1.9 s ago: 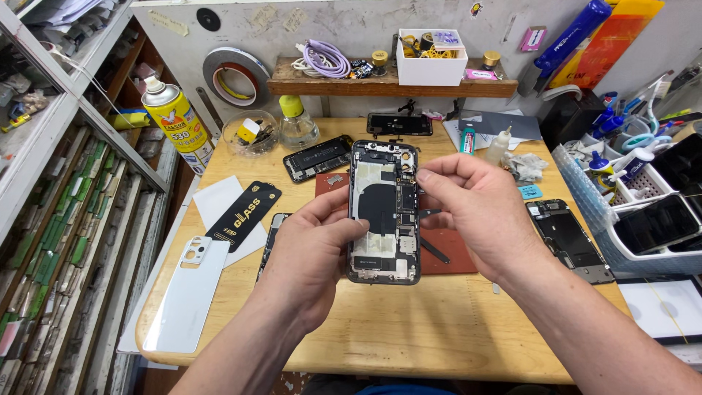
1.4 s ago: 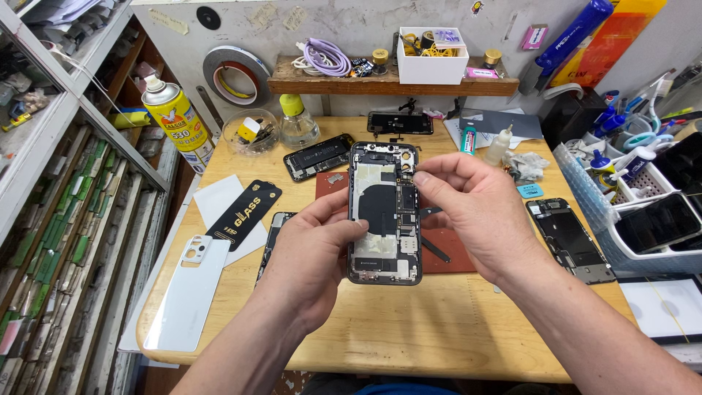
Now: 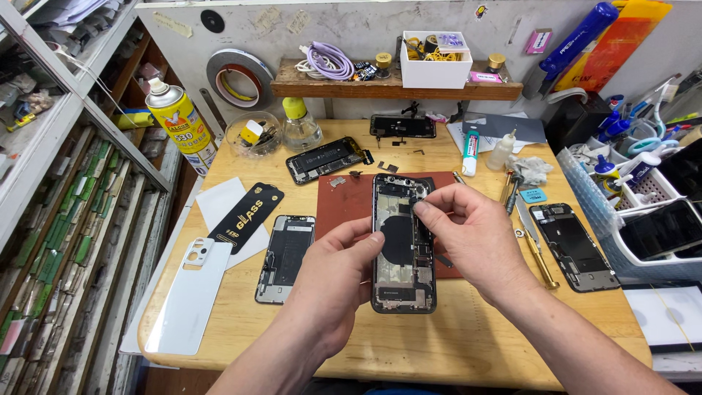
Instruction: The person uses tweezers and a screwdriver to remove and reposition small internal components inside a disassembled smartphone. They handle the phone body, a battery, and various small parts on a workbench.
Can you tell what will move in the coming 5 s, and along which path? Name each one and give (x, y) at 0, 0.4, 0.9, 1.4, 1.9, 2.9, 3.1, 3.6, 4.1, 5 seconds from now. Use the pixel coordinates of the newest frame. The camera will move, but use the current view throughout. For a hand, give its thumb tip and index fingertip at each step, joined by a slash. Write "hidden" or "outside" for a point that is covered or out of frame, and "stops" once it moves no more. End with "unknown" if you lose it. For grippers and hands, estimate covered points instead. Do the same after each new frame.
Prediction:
open phone body with exposed internals and round charging coil: (403, 244) (399, 246) (396, 247) (396, 248) (394, 249) (396, 249) (397, 250) (398, 255) (388, 253) (392, 247)
left hand: (377, 234)/(390, 227) (374, 236)/(386, 228) (368, 237)/(378, 229) (368, 238)/(379, 232) (365, 235)/(373, 232) (366, 232)/(381, 233) (369, 238)/(382, 233) (375, 244)/(386, 239) (363, 242)/(373, 237) (365, 236)/(376, 233)
right hand: (421, 208)/(421, 210) (417, 215)/(417, 211) (415, 209)/(413, 211) (413, 216)/(417, 205) (412, 218)/(416, 213) (412, 218)/(416, 201) (410, 220)/(413, 205) (412, 228)/(420, 220) (419, 222)/(412, 212) (419, 212)/(416, 209)

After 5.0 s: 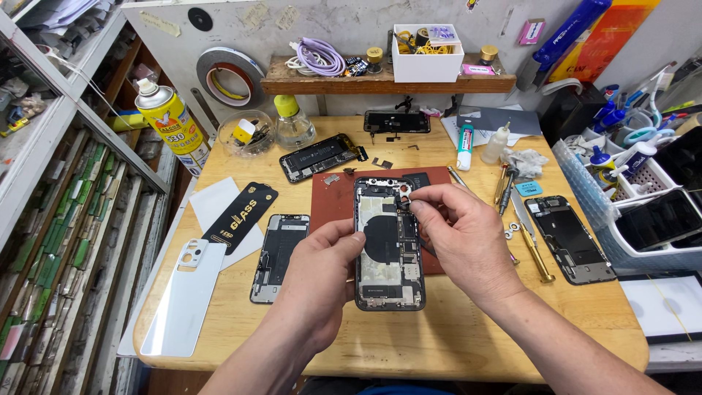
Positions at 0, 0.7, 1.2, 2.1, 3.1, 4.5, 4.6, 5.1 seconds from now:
open phone body with exposed internals and round charging coil: (388, 244) (388, 243) (390, 247) (379, 239) (363, 245) (361, 255) stops
small black flex cable component: (384, 137) (384, 137) (384, 137) (384, 137) (374, 127) (397, 225) stops
left hand: (360, 234)/(371, 230) (359, 230)/(369, 227) (364, 238)/(376, 231) (354, 229)/(363, 226) (342, 238)/(351, 236) (359, 203)/(368, 209) stops
right hand: (414, 207)/(411, 205) (413, 211)/(408, 194) (412, 199)/(414, 201) (430, 153)/(431, 154) (402, 142)/(408, 139) (418, 225)/(408, 217) (422, 227)/(410, 211) (419, 223)/(412, 222)

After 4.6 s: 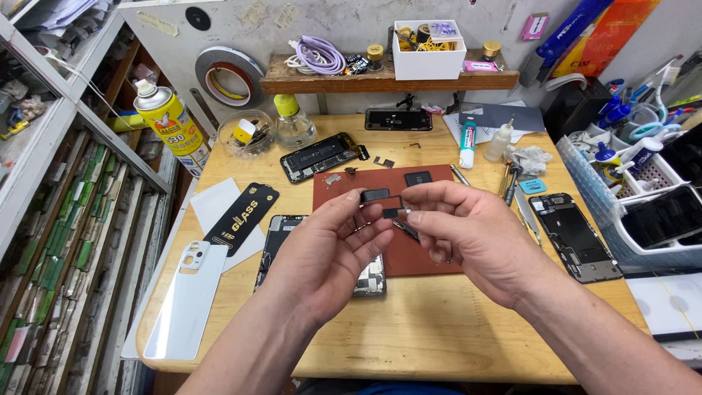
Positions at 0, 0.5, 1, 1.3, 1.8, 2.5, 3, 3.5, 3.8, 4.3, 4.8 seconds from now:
small black flex cable component: (384, 202) (387, 201) (388, 206) (392, 206) (391, 205) (392, 208) (395, 206) (374, 239) (371, 233) (376, 234) (381, 236)
left hand: (351, 194)/(361, 199) (352, 196)/(365, 202) (334, 189)/(373, 206) (348, 199)/(377, 208) (363, 213)/(381, 216) (364, 215)/(382, 218) (377, 227)/(381, 212) (367, 224)/(372, 228) (350, 226)/(357, 227) (358, 232)/(366, 234) (362, 230)/(373, 232)
right hand: (418, 216)/(406, 200) (415, 212)/(408, 211) (424, 202)/(417, 206) (422, 206)/(414, 213) (424, 204)/(417, 206) (426, 202)/(417, 205) (430, 205)/(423, 208) (406, 209)/(402, 197) (388, 241)/(380, 233) (397, 233)/(390, 239) (399, 230)/(392, 234)

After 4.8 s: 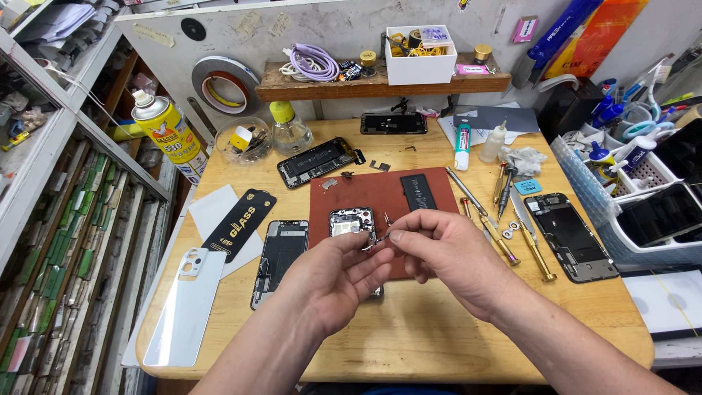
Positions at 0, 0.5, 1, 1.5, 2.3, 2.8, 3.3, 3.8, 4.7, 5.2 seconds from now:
small black flex cable component: (375, 244) (375, 254) (376, 250) (358, 240) (347, 215) (350, 216) (350, 213) (343, 212) (342, 208) (342, 214)
left hand: (359, 235)/(371, 238) (360, 246)/(368, 249) (377, 262)/(382, 254) (333, 231)/(346, 236) (330, 220)/(335, 213) (318, 241)/(319, 229) (325, 224)/(321, 215) (333, 214)/(335, 216) (332, 211)/(330, 213) (329, 216)/(330, 220)
right hand: (396, 235)/(389, 239) (399, 244)/(391, 248) (387, 251)/(379, 241) (377, 248)/(372, 246) (362, 221)/(358, 221) (361, 220)/(360, 220) (361, 216)/(360, 213) (386, 203)/(383, 198) (380, 222)/(381, 219) (370, 238)/(373, 225)

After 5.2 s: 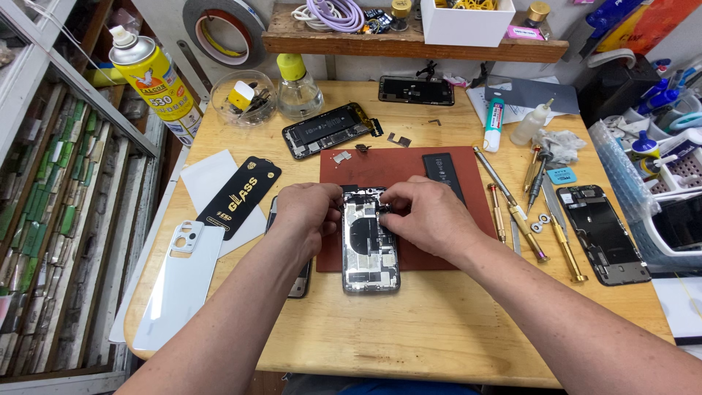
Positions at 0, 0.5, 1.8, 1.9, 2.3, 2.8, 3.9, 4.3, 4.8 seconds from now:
small black flex cable component: (353, 191) (349, 197) (325, 180) (324, 182) (334, 184) (314, 180) (307, 182) stops
black curved tweezers: (437, 229) (437, 229) (437, 229) (437, 229) (428, 201) (386, 188) (387, 183) (386, 182) (407, 176)
left hand: (338, 193)/(339, 197) (336, 198)/(337, 205) (313, 173)/(313, 179) (307, 178)/(306, 177) (327, 187)/(325, 181) (353, 205)/(346, 197) (352, 202)/(349, 194) stops
right hand: (384, 221)/(387, 206) (384, 213)/(387, 201) (470, 188)/(472, 181) (461, 199)/(463, 193) (430, 210)/(440, 207) (394, 191)/(392, 188) (395, 179)/(391, 183) (397, 178)/(391, 177) (413, 173)/(408, 173)

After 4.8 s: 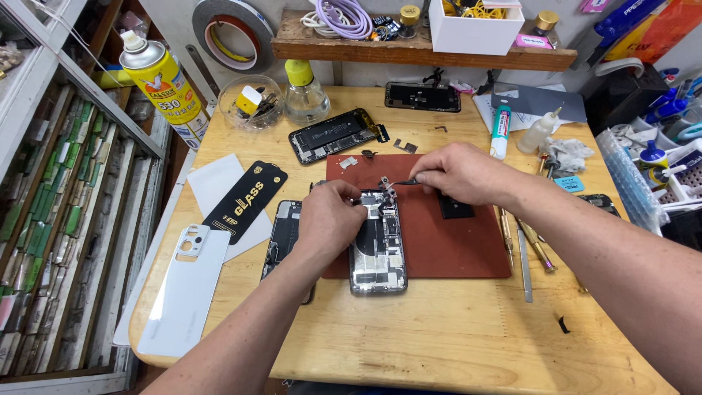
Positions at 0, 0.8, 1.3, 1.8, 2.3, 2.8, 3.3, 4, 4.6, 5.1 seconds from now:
black curved tweezers: (412, 182) (415, 177) (436, 209) (465, 254) (465, 254) (465, 254) (465, 254) (465, 254) (465, 254) (452, 240)
left hand: (362, 208)/(357, 197) (373, 199)/(369, 201) (373, 200)/(364, 200) (370, 199)/(366, 198) stops
right hand: (418, 178)/(412, 179) (423, 177)/(416, 176) (419, 215)/(423, 208) (394, 220)/(394, 203) (399, 219)/(388, 201) (387, 221)/(380, 201) (393, 216)/(388, 208) (390, 218)/(393, 216) (390, 196)/(390, 193) (458, 238)/(466, 230)

